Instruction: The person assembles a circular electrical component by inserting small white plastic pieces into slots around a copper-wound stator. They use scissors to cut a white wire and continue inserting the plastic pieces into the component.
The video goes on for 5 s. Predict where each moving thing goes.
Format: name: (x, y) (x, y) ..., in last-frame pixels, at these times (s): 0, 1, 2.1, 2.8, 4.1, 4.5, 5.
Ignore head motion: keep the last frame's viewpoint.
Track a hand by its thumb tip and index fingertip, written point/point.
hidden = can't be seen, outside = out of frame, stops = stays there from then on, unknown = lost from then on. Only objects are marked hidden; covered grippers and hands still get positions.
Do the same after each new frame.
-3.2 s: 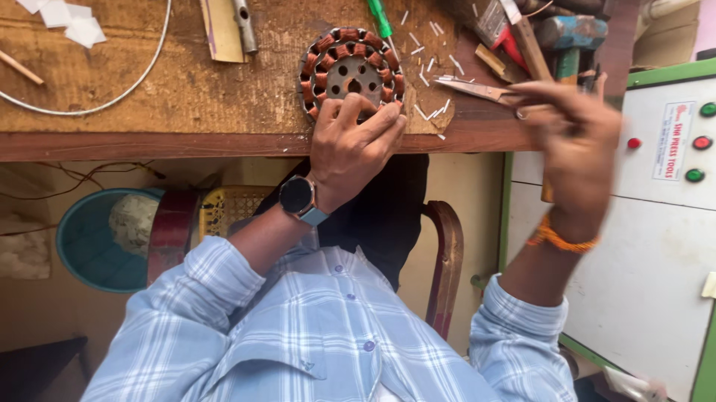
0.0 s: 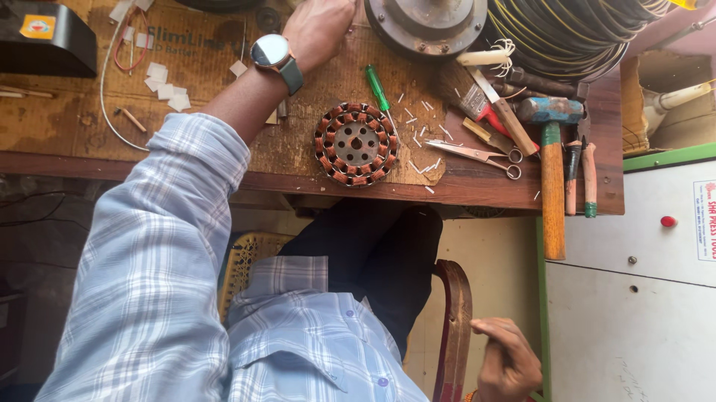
small white folded piece: hidden (416, 287) (429, 263) (399, 186) hidden hidden hidden
left hand: (342, 13)/(349, 16) (416, 280)/(422, 264) (359, 178)/(358, 170) (359, 201)/(360, 191) (338, 217)/(354, 169) unknown
right hand: (495, 332)/(483, 326) (411, 281)/(425, 278) (434, 261)/(437, 259) (410, 191)/(410, 181) (438, 188)/(445, 183) (452, 182)/(455, 189) (447, 184)/(452, 191)

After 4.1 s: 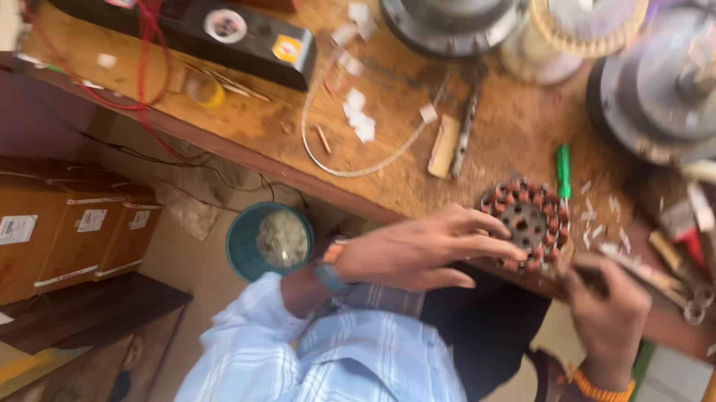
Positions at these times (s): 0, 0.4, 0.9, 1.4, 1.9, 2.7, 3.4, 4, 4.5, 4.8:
copper-wound stator: (522, 224) (522, 224) (522, 224) (522, 224) (522, 224) (512, 214) (511, 215) (505, 212) (516, 214) (516, 214)
right hand: (562, 268)/(573, 266) (578, 266)/(580, 273) (575, 267)/(576, 276) (549, 249)/(548, 254) (544, 212)/(547, 213) (539, 248)/(545, 253) (562, 262)/(559, 267) (556, 253)/(553, 259) (501, 229)/(513, 218) (501, 222)/(507, 215)

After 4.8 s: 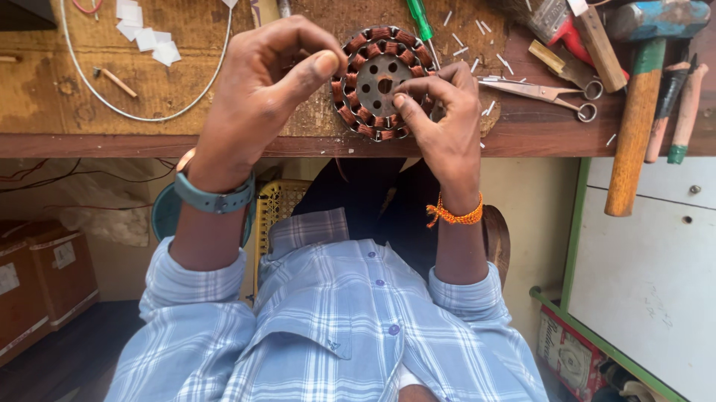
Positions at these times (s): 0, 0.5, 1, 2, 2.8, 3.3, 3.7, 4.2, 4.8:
small white folded piece: hidden hidden hidden (401, 175) (471, 188) (457, 190) (447, 149) (444, 139) (445, 134)
left hand: (335, 60)/(339, 62) (328, 153)/(331, 148) (387, 156)/(391, 133) (394, 175)/(388, 167) (398, 150)/(388, 121) (416, 149)/(410, 109) (422, 147)/(416, 104) (424, 146)/(413, 129) (425, 145)/(413, 130)
right hand: (399, 99)/(403, 88) (481, 117)/(477, 120) (499, 130)/(492, 136) (407, 179)/(412, 167) (475, 197)/(476, 197) (450, 190)/(461, 193) (445, 145)/(457, 150) (446, 135)/(457, 140) (450, 132)/(458, 130)

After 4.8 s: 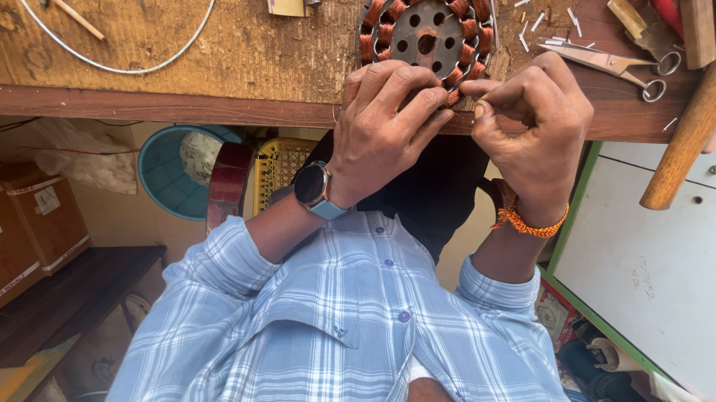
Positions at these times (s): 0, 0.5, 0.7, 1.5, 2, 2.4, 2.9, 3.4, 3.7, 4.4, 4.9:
right hand: (483, 100)/(494, 100) (482, 104)/(496, 103) (484, 108)/(497, 106) (490, 102)/(506, 104) (489, 99)/(501, 103) (491, 94)/(500, 103) (488, 103)/(503, 110) (492, 95)/(500, 102) stops

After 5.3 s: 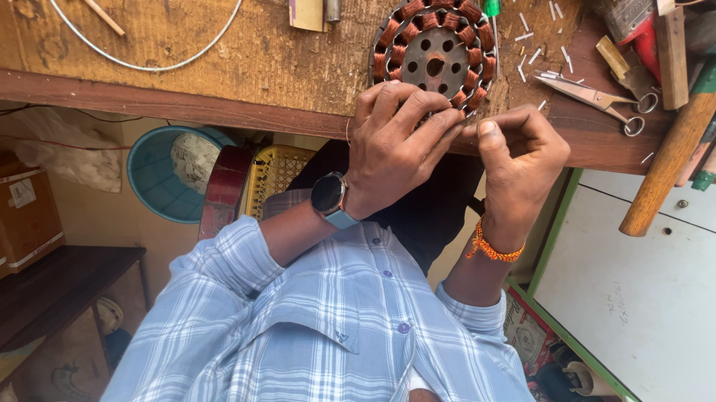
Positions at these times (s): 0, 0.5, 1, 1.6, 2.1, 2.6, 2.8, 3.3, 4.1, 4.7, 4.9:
copper-wound stator: (434, 63) (432, 64) (434, 63) (416, 71) (397, 73) (397, 73) (400, 73) (408, 66) stops
small white folded piece: hidden hidden (554, 203) (465, 176) (430, 167) (428, 162) (429, 157) (432, 138) (432, 133) (478, 174) (494, 189)
left hand: (458, 130)/(456, 111) (456, 125)/(452, 115) (456, 129)/(454, 116) (418, 140)/(416, 135) (402, 144)/(398, 139) (404, 144)/(400, 134) (406, 141)/(406, 122) (411, 130)/(427, 110) (419, 127)/(420, 112) (420, 124)/(419, 119) (421, 124)/(418, 121)
right hand: (486, 123)/(485, 126) (489, 131)/(490, 139) (548, 209)/(554, 203) (460, 170)/(474, 175) (428, 164)/(442, 171) (429, 163)/(442, 166) (428, 161)/(442, 160) (435, 140)/(445, 136) (435, 136)/(446, 132) (476, 151)/(492, 137) (484, 186)/(496, 172)

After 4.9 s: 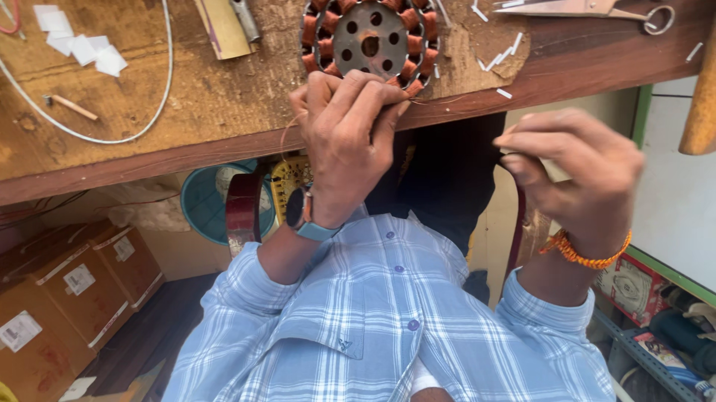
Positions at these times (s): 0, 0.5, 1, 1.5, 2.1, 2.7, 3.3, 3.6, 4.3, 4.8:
copper-wound stator: (370, 45) (373, 38) (373, 37) (373, 35) (378, 34) (379, 32) (378, 30) (387, 31) (378, 32) (376, 34)
left hand: (405, 100)/(399, 98) (411, 95)/(404, 86) (408, 91)/(411, 78) (413, 93)/(412, 78) (421, 97)/(415, 82) (420, 97)/(417, 83) (418, 93)/(412, 89) (421, 93)/(419, 86) (411, 85)/(404, 84) (414, 89)/(403, 83)
right hand: (490, 145)/(500, 127) (444, 198)/(424, 135) (470, 101)/(480, 52) (463, 113)/(488, 89) (456, 175)/(451, 146) (435, 162)/(408, 115) (460, 110)/(454, 61) (446, 169)/(435, 146) (502, 77)/(493, 59) (422, 87)/(431, 62)

